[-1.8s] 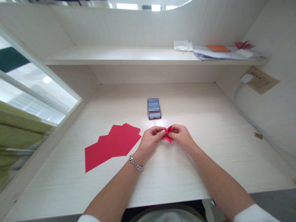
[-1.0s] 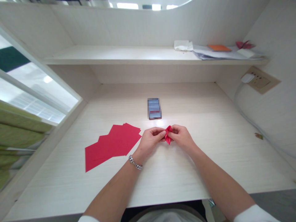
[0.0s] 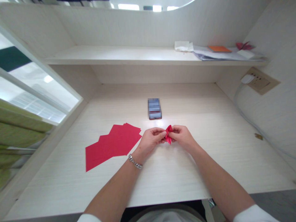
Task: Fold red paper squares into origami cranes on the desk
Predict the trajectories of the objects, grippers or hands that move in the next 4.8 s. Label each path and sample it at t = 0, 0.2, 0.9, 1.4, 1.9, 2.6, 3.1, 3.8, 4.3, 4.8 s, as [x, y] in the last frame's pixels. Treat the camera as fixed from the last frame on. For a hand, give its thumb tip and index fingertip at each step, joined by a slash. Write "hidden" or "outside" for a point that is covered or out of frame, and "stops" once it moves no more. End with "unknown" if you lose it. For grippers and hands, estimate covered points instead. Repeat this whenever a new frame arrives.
partly folded red origami paper: [168, 134] [169, 136] [167, 135] [166, 135] [166, 134] [167, 131] stops
left hand: [167, 133]/[167, 132] [168, 134]/[167, 133] [167, 132]/[166, 133] [166, 131]/[165, 131] [167, 133]/[166, 128] [168, 136]/[166, 127] [167, 135]/[166, 129] [168, 135]/[167, 130] stops
right hand: [167, 134]/[167, 134] [166, 134]/[167, 135] [168, 133]/[164, 133] [166, 133]/[166, 133] [166, 132]/[166, 130] [168, 132]/[168, 128] [170, 129]/[170, 125] stops

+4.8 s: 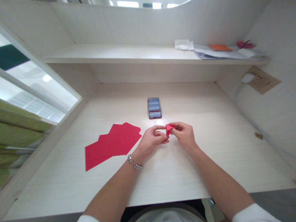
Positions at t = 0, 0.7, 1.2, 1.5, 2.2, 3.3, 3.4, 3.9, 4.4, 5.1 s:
partly folded red origami paper: [168, 129] [168, 131] [167, 135] [166, 139] [166, 143] [167, 135] [165, 135] [166, 135] [167, 129] [169, 133]
left hand: [169, 136]/[167, 129] [169, 136]/[167, 130] [166, 133]/[167, 133] [166, 134]/[166, 134] [166, 136]/[165, 135] [166, 134]/[164, 132] [164, 133]/[163, 131] [166, 133]/[164, 130] [170, 135]/[166, 131] [169, 134]/[167, 137]
right hand: [170, 129]/[169, 125] [169, 128]/[168, 126] [165, 134]/[166, 136] [165, 137]/[164, 139] [163, 141]/[165, 143] [167, 133]/[165, 131] [168, 133]/[165, 129] [167, 134]/[167, 132] [168, 129]/[172, 125] [168, 129]/[169, 130]

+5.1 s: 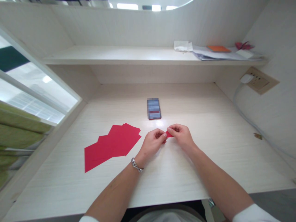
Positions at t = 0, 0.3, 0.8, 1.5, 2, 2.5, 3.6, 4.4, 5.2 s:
partly folded red origami paper: [169, 134] [166, 134] [167, 130] [165, 128] [165, 129] [165, 129] [165, 134] [166, 135] [167, 138]
left hand: [168, 135]/[167, 138] [164, 133]/[164, 134] [167, 134]/[161, 127] [165, 132]/[162, 128] [166, 136]/[165, 132] [166, 134]/[164, 131] [166, 132]/[165, 131] [166, 133]/[164, 126] [168, 136]/[166, 128]

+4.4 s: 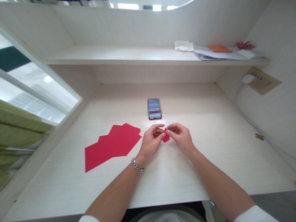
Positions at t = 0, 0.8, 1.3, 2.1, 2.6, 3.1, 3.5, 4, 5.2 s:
partly folded red origami paper: [166, 136] [167, 138] [165, 134] [164, 136] [164, 131] [165, 129] [165, 128] [165, 129] [166, 132]
left hand: [166, 134]/[164, 126] [168, 137]/[166, 128] [164, 132]/[161, 126] [164, 131]/[164, 129] [166, 132]/[165, 132] [166, 134]/[161, 126] [165, 132]/[162, 126] [166, 134]/[165, 132] [167, 135]/[162, 130]

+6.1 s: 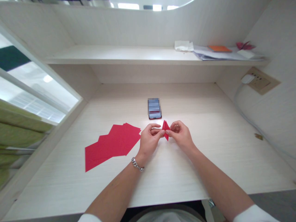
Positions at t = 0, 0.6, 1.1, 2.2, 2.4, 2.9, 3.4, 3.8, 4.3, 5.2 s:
left hand: [165, 132]/[160, 127] [165, 131]/[163, 128] [164, 131]/[162, 127] [163, 132]/[162, 128] [165, 133]/[160, 129] [167, 133]/[163, 129] [168, 134]/[168, 136] [169, 135]/[166, 137] [165, 131]/[164, 131] [164, 132]/[162, 129]

